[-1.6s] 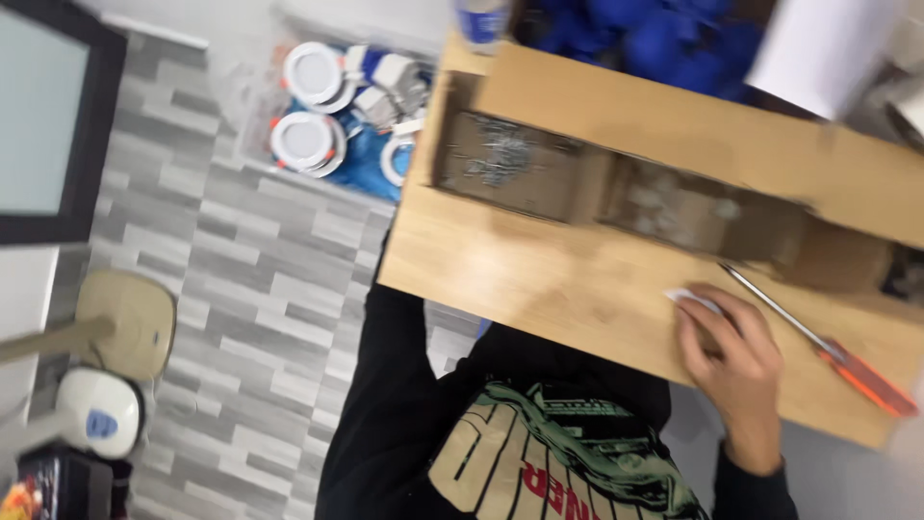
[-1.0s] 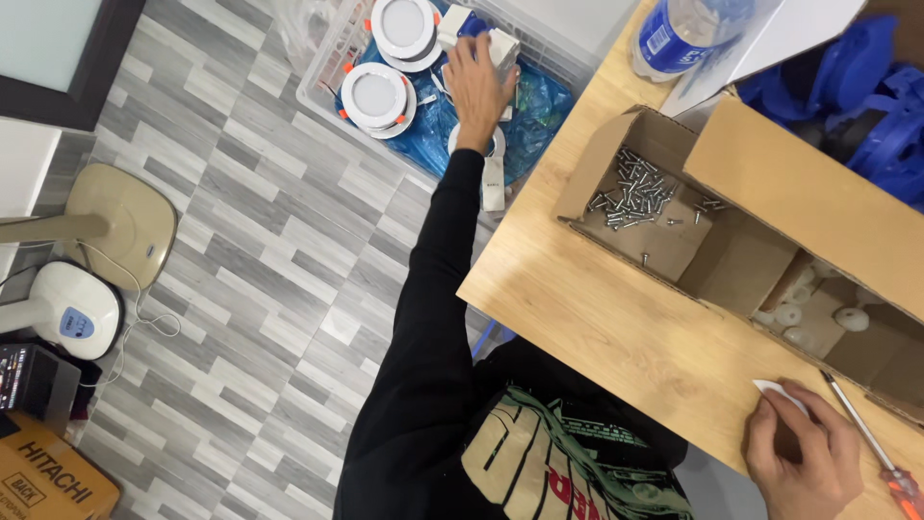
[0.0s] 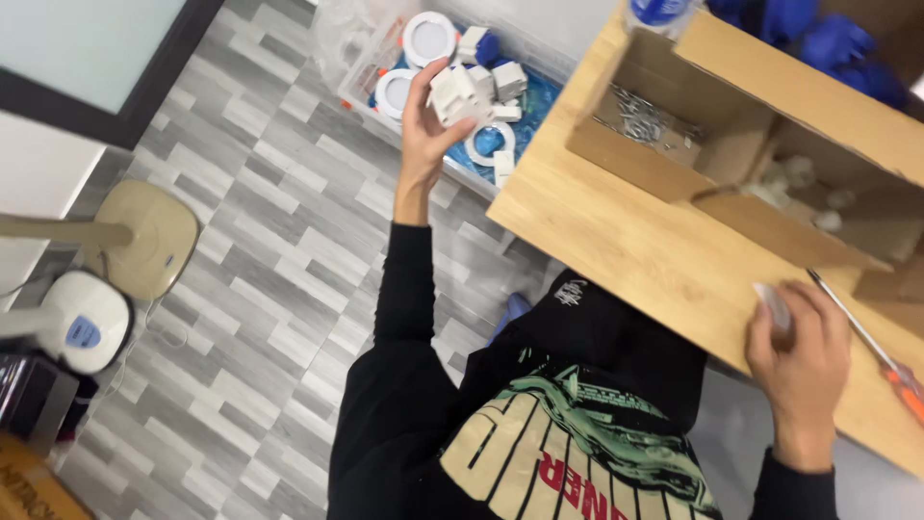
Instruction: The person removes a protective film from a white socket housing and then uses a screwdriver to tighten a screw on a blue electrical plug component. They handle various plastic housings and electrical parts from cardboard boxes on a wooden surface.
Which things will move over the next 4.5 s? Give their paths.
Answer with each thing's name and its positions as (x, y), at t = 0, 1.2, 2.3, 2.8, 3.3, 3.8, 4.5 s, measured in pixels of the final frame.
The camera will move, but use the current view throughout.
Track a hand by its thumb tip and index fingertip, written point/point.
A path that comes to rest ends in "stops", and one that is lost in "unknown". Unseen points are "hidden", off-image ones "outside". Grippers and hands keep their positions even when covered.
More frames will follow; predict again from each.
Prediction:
white and blue socket housing: (458, 95) (734, 319) (746, 323) (747, 334) (748, 329) (742, 329) (751, 321)
left hand: (475, 122)/(447, 63) (733, 336)/(761, 325) (764, 352)/(768, 337) (753, 345)/(772, 359) (770, 359)/(776, 352) (750, 332)/(776, 343) (760, 344)/(768, 322)
right hand: (768, 303)/(779, 291) (692, 332)/(766, 288) (690, 325)/(766, 285) (694, 327)/(771, 286) (703, 324)/(769, 286) (696, 327)/(761, 286) (694, 325)/(773, 283)

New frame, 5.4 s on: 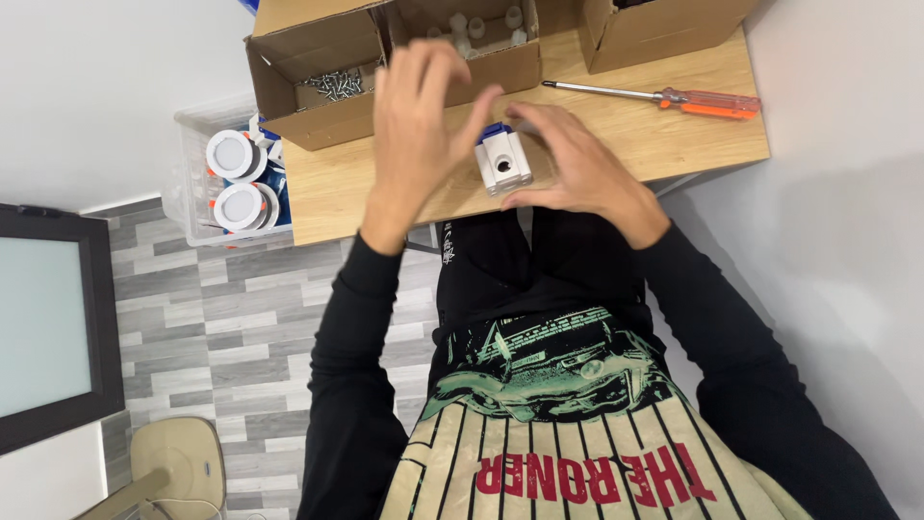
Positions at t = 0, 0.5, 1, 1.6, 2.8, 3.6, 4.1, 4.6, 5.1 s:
white and blue socket housing: (502, 159) (496, 158) (476, 150) stops
orange-handled screwdriver: (655, 97) (655, 100) (652, 148) (630, 177) (625, 184) stops
left hand: (495, 88)/(462, 82) (512, 184)/(491, 131) (482, 177)/(495, 140) (505, 176)/(499, 145) stops
right hand: (507, 209)/(513, 108) (695, 121)/(705, 86) (728, 153)/(740, 143) (713, 177)/(716, 169) (696, 183)/(692, 182) (672, 208)/(685, 191) (672, 192)/(673, 184) (680, 175)/(670, 182) (679, 179)/(670, 175)

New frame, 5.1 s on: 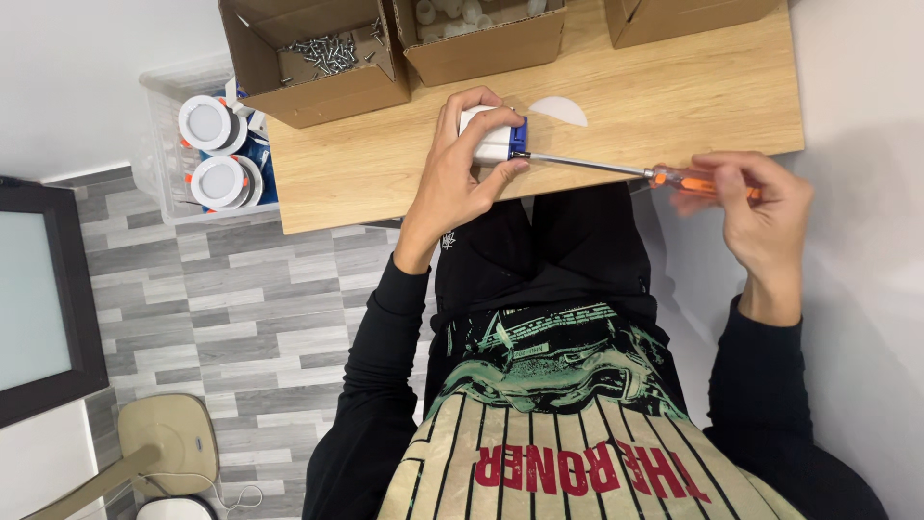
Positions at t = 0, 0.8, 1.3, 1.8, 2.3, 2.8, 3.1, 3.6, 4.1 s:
orange-handled screwdriver: (645, 173) (647, 174) (648, 174) (650, 171) (656, 168) (660, 167) (658, 168) (664, 163) (683, 139)
left hand: (527, 160)/(521, 125) (528, 159)/(522, 125) (527, 159)/(521, 123) (511, 161)/(518, 118) (512, 161)/(513, 108) (512, 158)/(512, 108) (512, 158)/(513, 107) (517, 155)/(514, 108) (486, 119)/(481, 102)
right hand: (713, 169)/(700, 163) (706, 170)/(703, 165) (715, 161)/(699, 168) (721, 162)/(708, 157) (709, 181)/(719, 155) (705, 186)/(727, 165) (717, 164)/(717, 154) (706, 183)/(728, 177) (735, 165)/(766, 153)

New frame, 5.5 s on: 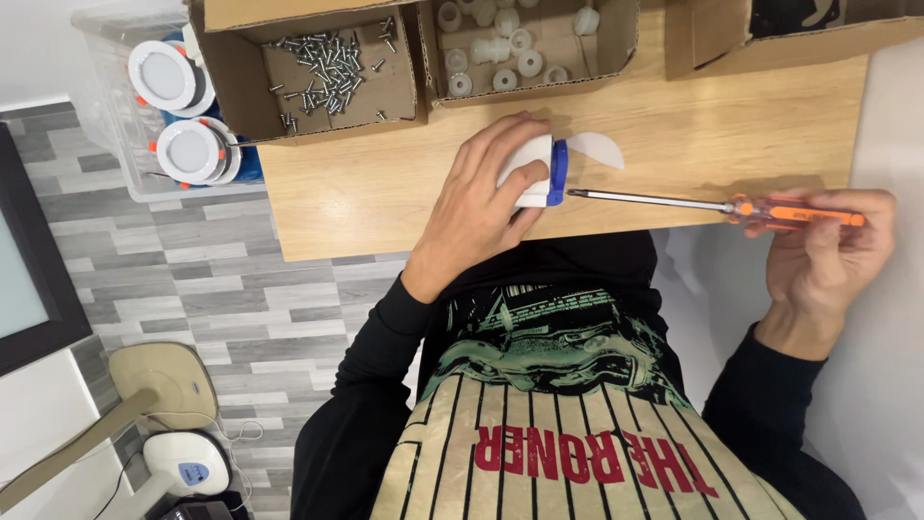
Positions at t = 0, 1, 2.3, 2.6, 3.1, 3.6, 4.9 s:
orange-handled screwdriver: (722, 207) (694, 201) (681, 201) (682, 201) (692, 205) (693, 207) (694, 215)
left hand: (546, 192)/(543, 169) (566, 203)/(565, 160) (562, 196)/(556, 155) (562, 195)/(556, 153) (567, 198)/(561, 157) (568, 198)/(560, 156) (550, 189)/(569, 150)
right hand: (827, 216)/(822, 202) (782, 197)/(769, 212) (754, 193)/(737, 192) (733, 219)/(753, 203) (752, 217)/(763, 201) (760, 205)/(757, 197) (751, 219)/(751, 204)

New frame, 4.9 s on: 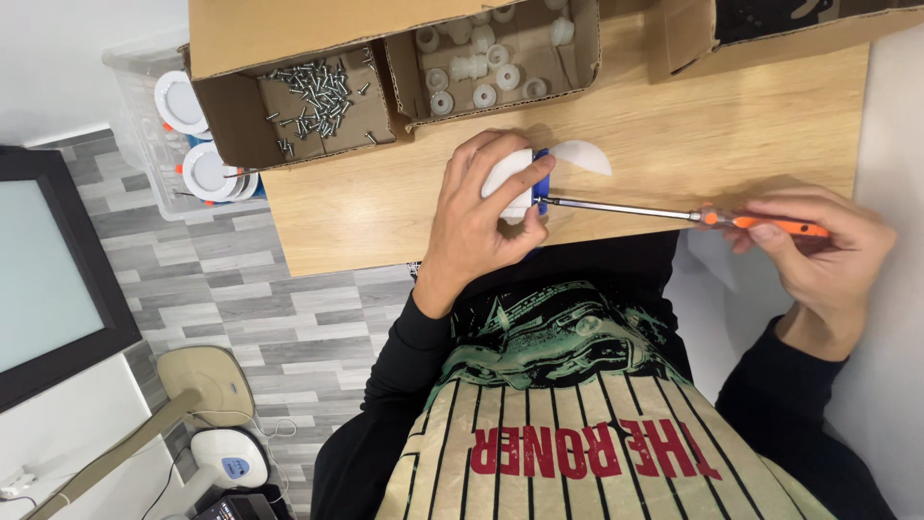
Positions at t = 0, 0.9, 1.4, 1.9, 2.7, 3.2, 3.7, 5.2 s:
orange-handled screwdriver: (690, 217) (701, 213) (705, 212) (725, 192) (734, 197) (710, 203) (699, 205) (684, 211)
left hand: (534, 200)/(548, 162) (539, 197)/(547, 163) (504, 200)/(497, 189) (318, 120)/(303, 141) (552, 212)/(532, 155) (547, 200)/(527, 183) (546, 201)/(529, 185) (535, 195)/(548, 180)
right hand: (749, 220)/(750, 203) (751, 237)/(772, 225) (766, 235)/(787, 228) (785, 240)/(812, 221) (853, 205)/(838, 193) (819, 218)/(812, 195) (798, 215)/(796, 196) (759, 202)/(746, 204)

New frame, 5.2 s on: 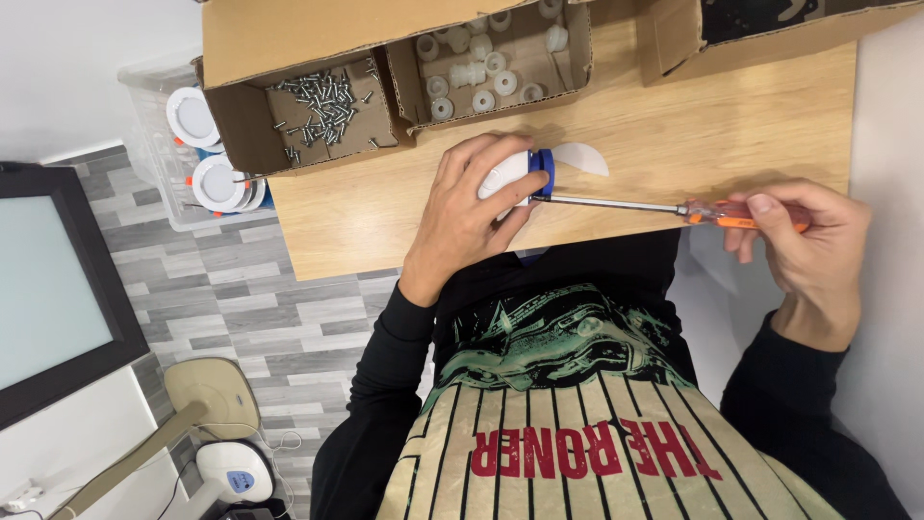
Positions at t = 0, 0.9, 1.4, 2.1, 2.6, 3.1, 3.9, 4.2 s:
right hand: (752, 199)/(739, 201) (732, 225)/(747, 201) (739, 211)/(743, 195) (731, 227)/(755, 202) (750, 203)/(745, 196) (758, 197)/(741, 188) (747, 212)/(762, 193) (760, 209)/(748, 186)

